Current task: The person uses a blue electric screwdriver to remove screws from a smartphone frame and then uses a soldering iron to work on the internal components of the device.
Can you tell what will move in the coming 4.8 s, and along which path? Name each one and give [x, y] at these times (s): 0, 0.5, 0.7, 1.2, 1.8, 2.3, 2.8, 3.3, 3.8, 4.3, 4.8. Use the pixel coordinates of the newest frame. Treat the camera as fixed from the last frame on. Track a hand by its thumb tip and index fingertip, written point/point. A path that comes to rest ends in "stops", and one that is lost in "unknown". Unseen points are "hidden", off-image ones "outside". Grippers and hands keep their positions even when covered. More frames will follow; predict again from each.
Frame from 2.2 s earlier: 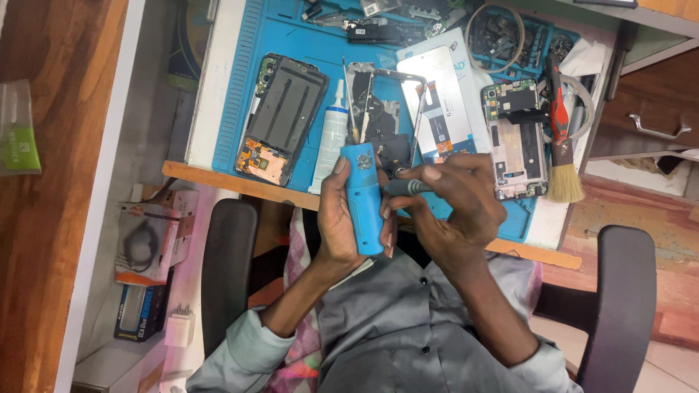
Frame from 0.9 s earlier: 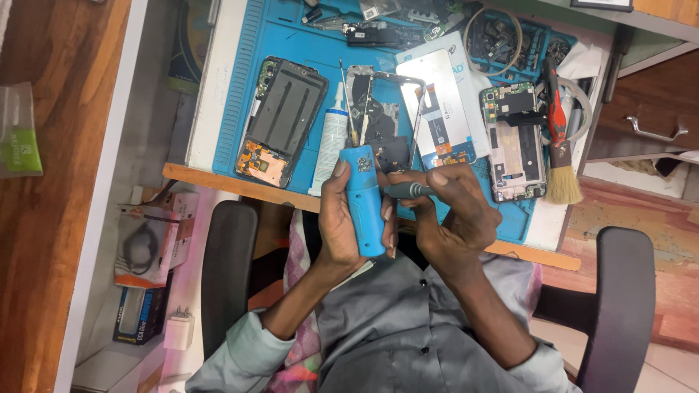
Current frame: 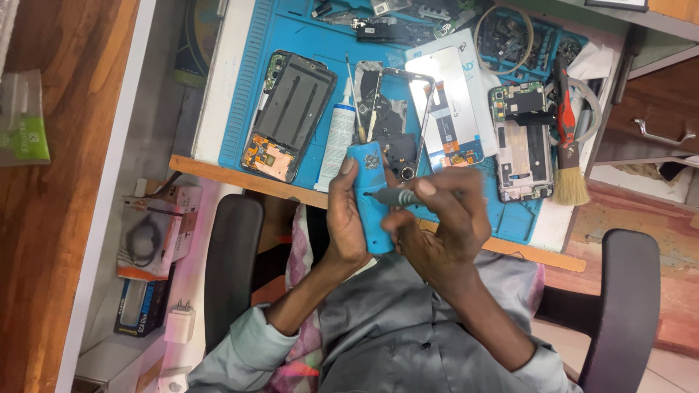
silver precision screwdriver: [400, 196] [387, 199] [383, 196] [388, 188] [394, 189] [406, 187] [518, 171] [483, 176] [473, 176] [493, 192] [445, 225]
left hand: [342, 160]/[383, 164] [340, 163]/[384, 169] [342, 162]/[385, 171] [342, 162]/[389, 169] [344, 163]/[383, 160] [332, 158]/[384, 149] [344, 149]/[391, 141] [362, 153]/[384, 138] [343, 148]/[393, 151] [357, 155]/[404, 155] [342, 148]/[390, 151]
right hand: [415, 199]/[428, 173] [407, 191]/[403, 193] [388, 203]/[395, 189] [385, 188]/[398, 170] [400, 185]/[410, 172] [407, 183]/[426, 167] [490, 172]/[578, 148] [470, 186]/[509, 139] [464, 189]/[498, 139] [467, 200]/[542, 148] [425, 235]/[494, 197]

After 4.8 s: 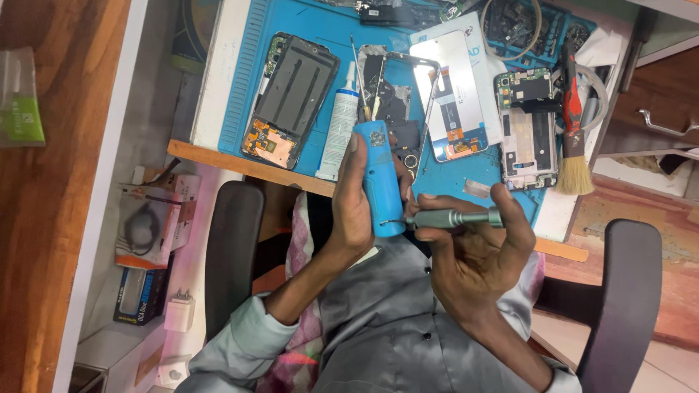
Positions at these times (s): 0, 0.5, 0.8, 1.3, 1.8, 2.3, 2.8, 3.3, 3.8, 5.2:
blue electric tool with metal rod: [380, 177] [382, 171] [372, 173] [368, 178] [371, 181] [371, 182] [371, 181] [369, 178] [367, 170] [371, 175]
silver precision screwdriver: [450, 218] [465, 189] [470, 181] [458, 189] [458, 191] [457, 194] [457, 193] [414, 224] [429, 186] [417, 206]
left hand: [346, 138]/[394, 143] [365, 134]/[396, 120] [341, 132]/[391, 127] [389, 159]/[404, 122] [396, 163]/[405, 127] [396, 159]/[404, 128] [394, 157]/[405, 129] [394, 153]/[397, 133] [356, 137]/[376, 140] [398, 157]/[388, 148]
right hand: [429, 229]/[502, 190] [445, 194]/[505, 151] [460, 178]/[504, 136] [445, 197]/[490, 144] [442, 198]/[489, 147] [437, 199]/[495, 150] [442, 199]/[498, 149] [423, 225]/[428, 213] [431, 194]/[447, 152] [431, 210]/[426, 188]

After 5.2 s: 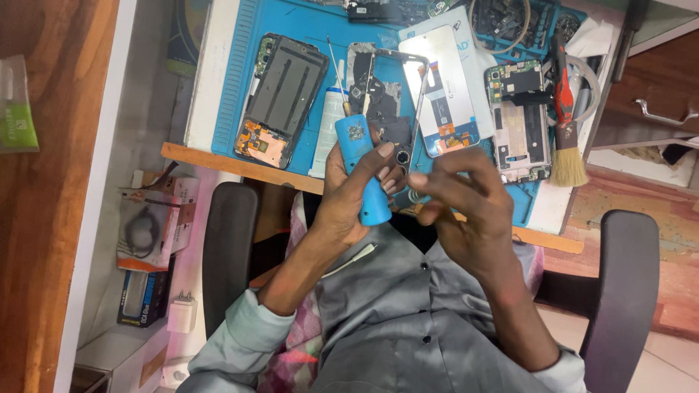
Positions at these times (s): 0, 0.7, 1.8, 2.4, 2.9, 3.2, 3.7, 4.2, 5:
silver precision screwdriver: [407, 196] [403, 204] [409, 204] [393, 208] [402, 202] [407, 205] [404, 208] [447, 194] [400, 206]
left hand: [387, 148]/[378, 140] [387, 151]/[376, 141] [381, 150]/[373, 141] [386, 150]/[373, 141] [381, 147]/[368, 135] [378, 147]/[367, 132] [379, 150]/[368, 135] stops
right hand: [422, 200]/[415, 177] [407, 206]/[401, 189] [429, 195]/[427, 188] [409, 202]/[392, 208] [413, 203]/[415, 194] [416, 200]/[424, 199] [411, 208]/[423, 204] [441, 199]/[491, 166] [409, 205]/[419, 198]

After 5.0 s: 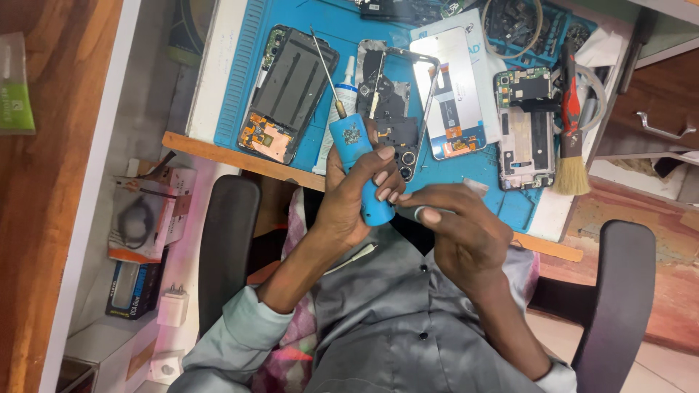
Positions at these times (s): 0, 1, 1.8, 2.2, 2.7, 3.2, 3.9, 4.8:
silver precision screwdriver: [412, 213] [414, 197] [405, 199] [414, 196] [429, 194] [484, 157] [483, 143] [432, 173]
left hand: [388, 152]/[377, 140] [383, 144]/[371, 134] [379, 141]/[366, 133] [379, 141]/[366, 133] [382, 136]/[369, 129] [383, 135]/[371, 133] [386, 140]/[375, 135] [384, 136]/[371, 127]
right hand: [419, 213]/[433, 207] [408, 203]/[433, 179] [419, 189]/[418, 187] [420, 184]/[428, 177] [443, 197]/[449, 164] [470, 161]/[536, 121] [467, 143]/[523, 97] [423, 177]/[469, 124]

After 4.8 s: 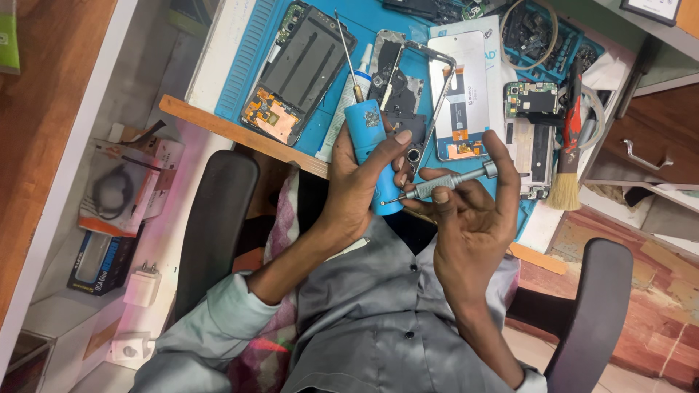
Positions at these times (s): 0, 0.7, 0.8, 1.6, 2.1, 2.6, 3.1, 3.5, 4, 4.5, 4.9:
blue electric tool with metal rod: [374, 155] [391, 147] [394, 147] [393, 147] [389, 151] stops
silver precision screwdriver: [448, 181] [479, 174] [484, 173] [480, 180] [450, 200] [439, 195] [437, 192] [431, 194] [440, 191] [445, 191] [451, 190]
left hand: [404, 136]/[390, 125] [410, 176]/[401, 109] [410, 185]/[401, 109] [407, 186]/[402, 105] [395, 187]/[403, 111] [413, 170]/[398, 115] [408, 166]/[391, 114] [407, 164]/[391, 112] [409, 164]/[393, 112] stops
right hand: [440, 184]/[492, 137] [471, 174]/[533, 134] [476, 174]/[538, 135] [470, 180]/[535, 146] [446, 199]/[485, 169] [446, 198]/[459, 173] [439, 194]/[454, 169] [443, 192]/[449, 168] [431, 190]/[463, 159] [440, 199]/[468, 170] [431, 198]/[484, 158]

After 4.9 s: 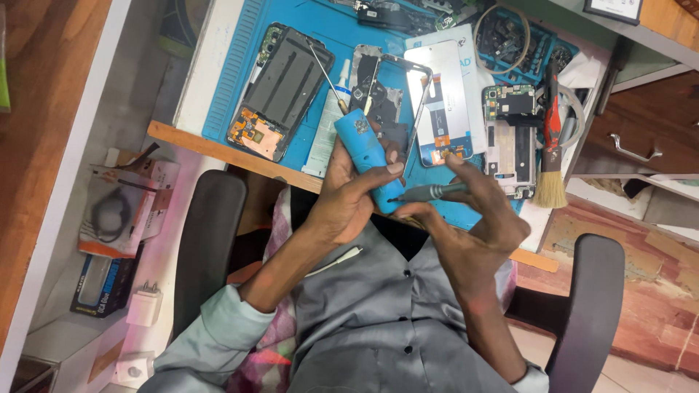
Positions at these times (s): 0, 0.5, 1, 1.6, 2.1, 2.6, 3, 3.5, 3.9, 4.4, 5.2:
blue electric tool with metal rod: [369, 158] [369, 159] [372, 161] [375, 160] [375, 161] [377, 166] [409, 175] [501, 136] [563, 147] [674, 141] [632, 126]
silver precision screwdriver: [430, 192] [427, 195] [428, 197] [431, 199] [435, 202] [520, 185] [521, 178] [639, 152] outside outside outside
left hand: [394, 174]/[373, 125] [394, 174]/[374, 127] [398, 176]/[380, 127] [399, 176]/[383, 129] [401, 177]/[383, 127] [394, 185]/[388, 132] [453, 215]/[449, 170] [550, 163]/[553, 152] [604, 185]/[612, 171] outside [695, 166]/outside
right hand: [413, 201]/[456, 160] [416, 200]/[450, 162] [419, 203]/[443, 166] [422, 205]/[454, 168] [422, 203]/[459, 174] [513, 194]/[585, 158] [518, 187]/[570, 148] [628, 151]/outside outside outside outside

